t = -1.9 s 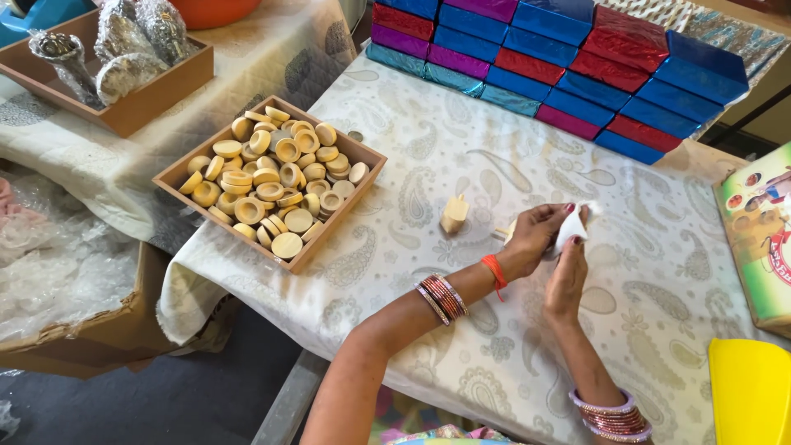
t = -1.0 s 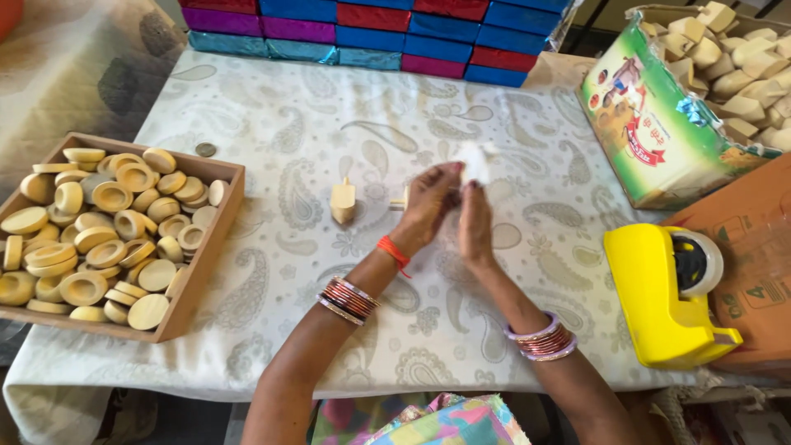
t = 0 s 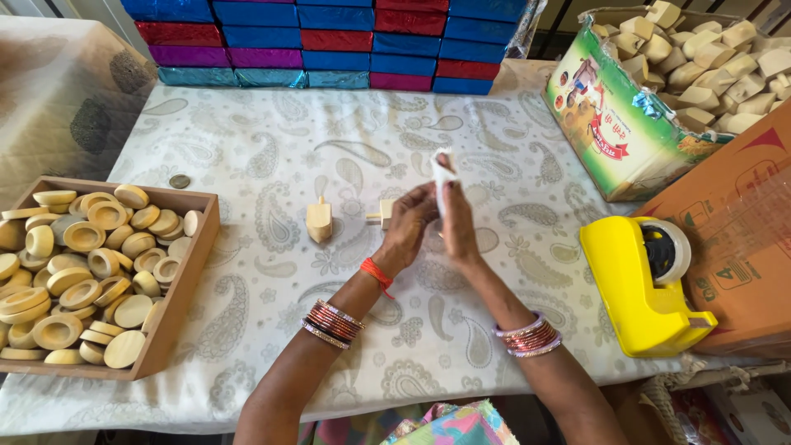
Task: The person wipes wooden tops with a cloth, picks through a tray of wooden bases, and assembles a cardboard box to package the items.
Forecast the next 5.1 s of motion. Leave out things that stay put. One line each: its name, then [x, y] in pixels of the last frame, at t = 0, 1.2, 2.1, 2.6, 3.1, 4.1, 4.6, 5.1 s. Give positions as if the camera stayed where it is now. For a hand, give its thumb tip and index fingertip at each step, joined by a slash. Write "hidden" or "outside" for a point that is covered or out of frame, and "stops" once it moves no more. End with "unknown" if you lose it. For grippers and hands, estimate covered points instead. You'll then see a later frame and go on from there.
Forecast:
white cloth: [442, 179] [453, 170] [479, 177] [434, 165] [429, 180] [438, 175] [444, 193] [433, 182]
round wooden base: hidden [447, 201] [370, 187] stops
round wooden base: [442, 227] [442, 227] hidden hidden hidden hidden [445, 198] [442, 204]
left hand: [432, 191]/[438, 182] [440, 201]/[451, 181] [456, 239]/[453, 230] [434, 159]/[430, 165] [433, 191]/[434, 184] [437, 207]/[435, 198] [434, 204]/[435, 196] [426, 219]/[428, 194]
right hand: [449, 186]/[442, 160] [463, 180]/[452, 161] [503, 152]/[474, 153] [448, 192]/[446, 144] [440, 210]/[437, 162] [455, 189]/[446, 166] [467, 182]/[436, 186] [440, 202]/[439, 174]

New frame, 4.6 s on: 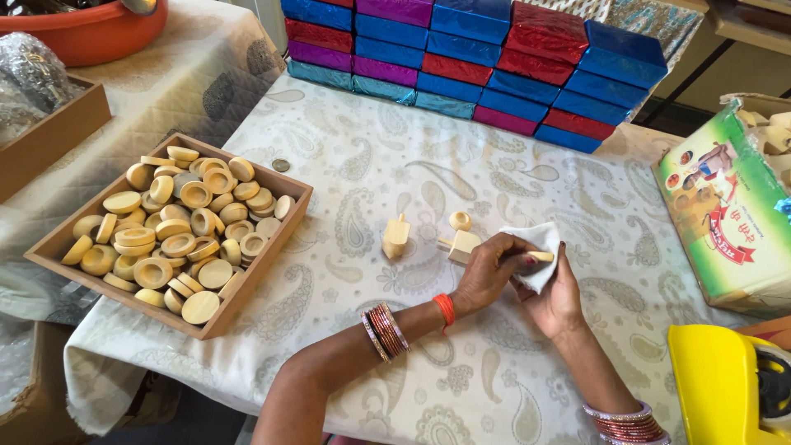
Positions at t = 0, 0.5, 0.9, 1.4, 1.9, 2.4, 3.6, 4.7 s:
round wooden base: [540, 256] [535, 261] [531, 265] [533, 270] [525, 266] hidden [527, 254] [526, 241]
left hand: [529, 259]/[532, 252] [514, 270]/[524, 247] [529, 271]/[525, 259] [529, 278]/[525, 264] [520, 272]/[516, 257] [525, 277]/[520, 262] [526, 254]/[525, 244] [521, 246]/[524, 234]
right hand: [565, 246]/[530, 240] [538, 259]/[540, 230] [548, 259]/[528, 267] [548, 249]/[525, 251] [543, 256]/[519, 261] [545, 255]/[518, 263] [553, 254]/[521, 250] [531, 261]/[529, 247]

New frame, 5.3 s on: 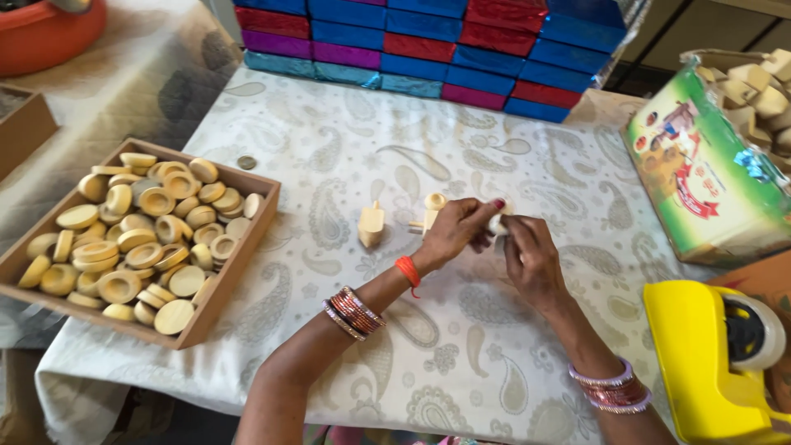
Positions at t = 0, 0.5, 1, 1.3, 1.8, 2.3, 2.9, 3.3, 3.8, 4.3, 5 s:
white cloth: [499, 227] [522, 227] [499, 234] [535, 226] [501, 224] [501, 232] [509, 238] [509, 219] [516, 229] [523, 238] [518, 231]
round wooden base: [502, 209] [505, 208] [503, 210] [502, 211] [495, 217] [494, 225] [499, 237] [502, 235] [507, 232] [524, 239] [516, 243]
left hand: [494, 200]/[490, 232] [500, 228]/[509, 195] [499, 208]/[483, 234] [500, 230]/[510, 199] [486, 205]/[495, 222] [490, 208]/[489, 228] [497, 223]/[503, 224] [502, 241]/[501, 221] [503, 251]/[502, 227] [511, 253]/[517, 229] [506, 259]/[510, 238]
right hand: [507, 237]/[499, 222] [527, 226]/[518, 213] [509, 241]/[501, 223] [553, 219]/[536, 211] [509, 239]/[513, 219] [508, 241]/[505, 224] [528, 241]/[516, 234] [523, 230]/[527, 221] [529, 228]/[517, 211] [528, 222]/[497, 227] [527, 225]/[503, 214]

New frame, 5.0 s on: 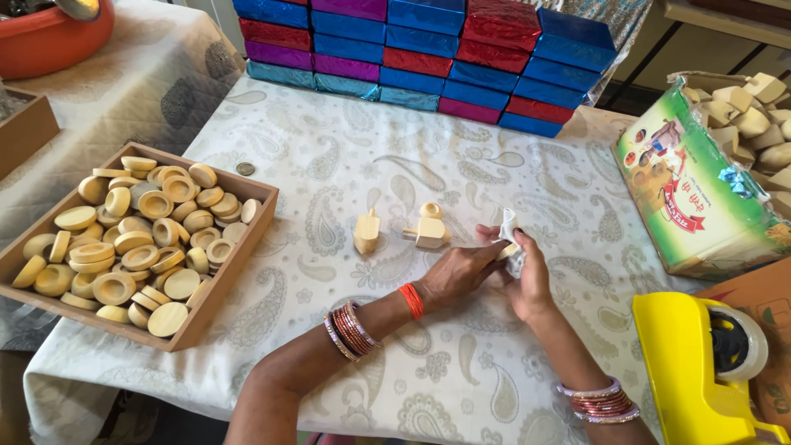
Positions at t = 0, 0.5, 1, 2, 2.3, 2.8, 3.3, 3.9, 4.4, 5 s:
white cloth: [510, 239] [484, 240] [515, 237] [487, 230] [482, 227] [479, 218] [482, 215] stops
round wooden base: [508, 250] [501, 245] [495, 240] hidden hidden hidden hidden [464, 251] stops
left hand: [499, 265]/[502, 245] [482, 269]/[485, 264] [496, 248]/[500, 235] [475, 246]/[470, 238] [492, 256]/[484, 246] [487, 249]/[471, 237] [465, 243]/[461, 229] [475, 243]/[467, 231] [472, 245]/[465, 232] [474, 248]/[471, 233]
right hand: [519, 232]/[496, 222] [496, 250]/[488, 227] [524, 232]/[501, 232] [499, 251]/[500, 219] [502, 242]/[486, 221] [485, 252]/[485, 220] [464, 264]/[473, 224] [480, 252]/[478, 217] [473, 261]/[477, 223] [472, 265]/[478, 226]

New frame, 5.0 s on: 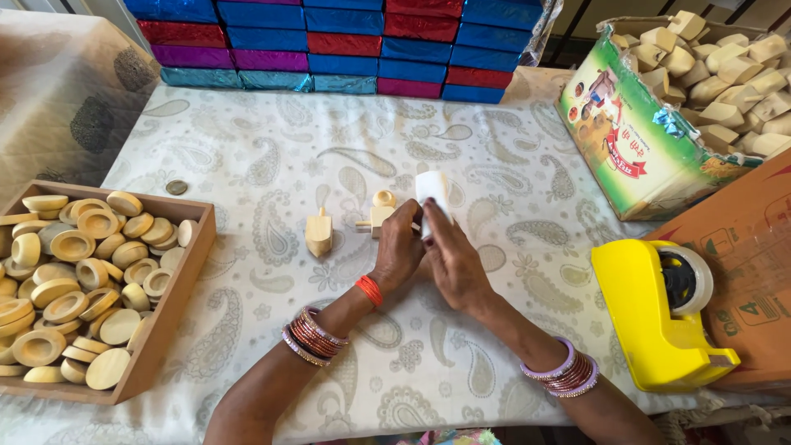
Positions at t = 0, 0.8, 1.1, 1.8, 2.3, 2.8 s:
white cloth: [433, 194] [442, 188] [443, 183] [456, 183] [545, 179] [533, 182]
round wooden base: [417, 227] [420, 219] [435, 208] [442, 215] [433, 249] [407, 250]
left hand: [428, 228]/[423, 214] [434, 225]/[434, 188] [439, 222]/[438, 185] [435, 212]/[444, 203] [432, 238]/[437, 238] [400, 227]/[403, 209]
right hand: [426, 246]/[425, 207] [441, 228]/[441, 191] [441, 232]/[447, 189] [448, 234]/[454, 181] [516, 191]/[540, 171] [500, 199]/[523, 169]

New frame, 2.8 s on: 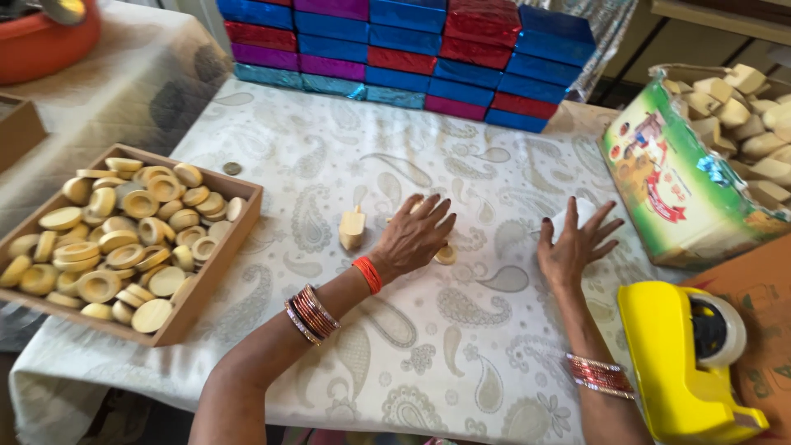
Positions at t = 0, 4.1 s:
white cloth: [578, 214] [574, 196]
left hand: [442, 231]/[449, 216] [481, 272]/[499, 230]

